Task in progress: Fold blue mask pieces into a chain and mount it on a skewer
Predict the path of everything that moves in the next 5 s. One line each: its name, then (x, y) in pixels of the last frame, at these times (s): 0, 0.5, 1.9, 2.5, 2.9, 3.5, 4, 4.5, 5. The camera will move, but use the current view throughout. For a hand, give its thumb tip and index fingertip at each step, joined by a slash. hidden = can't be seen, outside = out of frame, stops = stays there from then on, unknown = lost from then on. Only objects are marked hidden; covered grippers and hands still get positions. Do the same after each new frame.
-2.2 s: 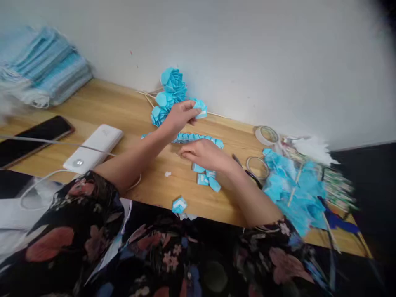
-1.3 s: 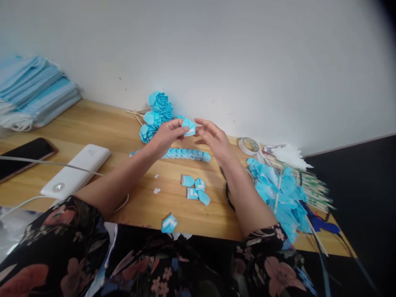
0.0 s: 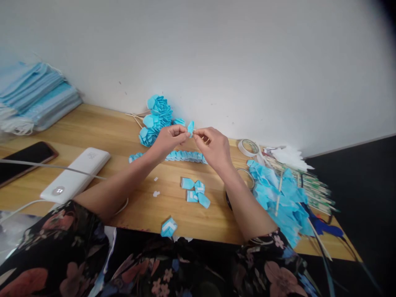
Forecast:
folded blue mask petal: (191, 129) (191, 131) (191, 126) (199, 128) (191, 132) (191, 133) (199, 130) (191, 131) (191, 132)
right hand: (196, 136)/(192, 136) (195, 138)/(191, 139) (200, 136)/(197, 139) (202, 133)/(199, 120) (195, 138)/(191, 126) (194, 140)/(189, 128) (200, 136)/(197, 121) (199, 135)/(194, 125) (198, 137)/(195, 141)

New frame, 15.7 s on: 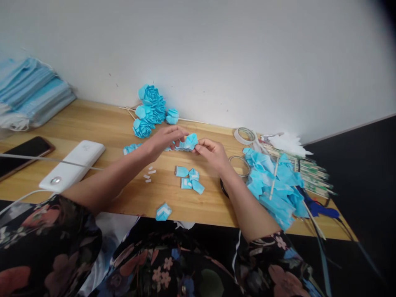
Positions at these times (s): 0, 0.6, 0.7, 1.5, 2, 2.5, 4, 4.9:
folded blue mask petal: (191, 142) (193, 147) (193, 149) (224, 132) (226, 132) (226, 134) (207, 141) (207, 136)
chain of blue mask petals: (167, 148) (167, 148) (167, 148) (167, 148) (179, 145) (173, 146) (178, 141) (178, 141)
left hand: (188, 134)/(186, 139) (194, 144)/(189, 146) (194, 145)/(190, 147) (196, 136)/(196, 139) (201, 145)/(199, 144) (198, 134)/(197, 133) (204, 134)/(207, 134) (206, 132)/(208, 129)
right hand: (194, 146)/(194, 150) (199, 142)/(196, 146) (199, 142)/(197, 147) (229, 129)/(227, 133) (231, 127)/(229, 132) (232, 126)/(230, 133) (213, 137)/(212, 141) (220, 129)/(211, 132)

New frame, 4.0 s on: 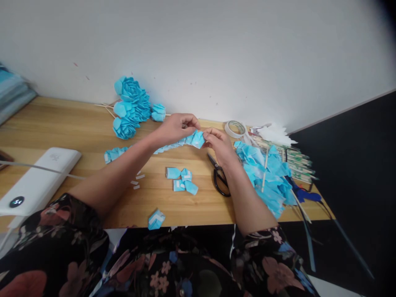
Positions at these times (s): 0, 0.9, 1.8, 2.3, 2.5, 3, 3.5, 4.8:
folded blue mask petal: (197, 139) (197, 133) (198, 131) (197, 130) (197, 129) (198, 131) (196, 132) (185, 155)
chain of blue mask petals: (161, 148) (160, 149) (145, 147) (162, 149) (163, 149) (164, 150) (162, 150) (145, 152)
left hand: (194, 131)/(198, 131) (196, 129)/(197, 126) (192, 127)/(197, 125) (189, 126)/(196, 123) (189, 125)/(196, 123) (190, 127)/(196, 124) (189, 126)/(193, 119) (151, 200)/(170, 191)
right hand: (203, 134)/(203, 139) (210, 125)/(201, 129) (193, 138)/(193, 140) (196, 139)/(195, 140) (196, 135)/(194, 139) (194, 138)/(194, 140) (192, 139)/(195, 143) (177, 162)/(171, 144)

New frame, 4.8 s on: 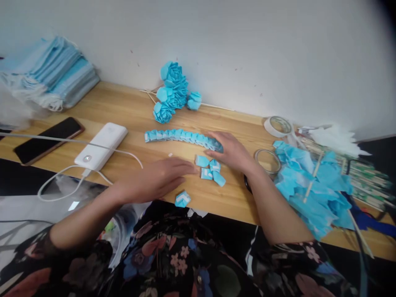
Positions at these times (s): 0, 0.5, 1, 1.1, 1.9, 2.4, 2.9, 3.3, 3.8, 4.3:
folded blue mask petal: (217, 146) (205, 137) (209, 141) (209, 143) (216, 145) hidden hidden hidden hidden hidden
chain of blue mask petals: (181, 135) (173, 132) (166, 131) (166, 131) (173, 127) stops
folded blue mask petal: (182, 199) (182, 199) (182, 199) (182, 199) (182, 201) (219, 140) (216, 134) (210, 134) (211, 137) (211, 138)
left hand: (183, 180)/(200, 176) (155, 147)/(164, 143) unknown
right hand: (207, 151)/(203, 133) (199, 142)/(191, 128) (198, 142)/(192, 139) (198, 144)/(192, 142) (182, 194)/(184, 198) (227, 142)/(228, 141) (224, 133)/(223, 126) (221, 126)/(213, 132) (215, 138)/(212, 141) (218, 136)/(212, 141)

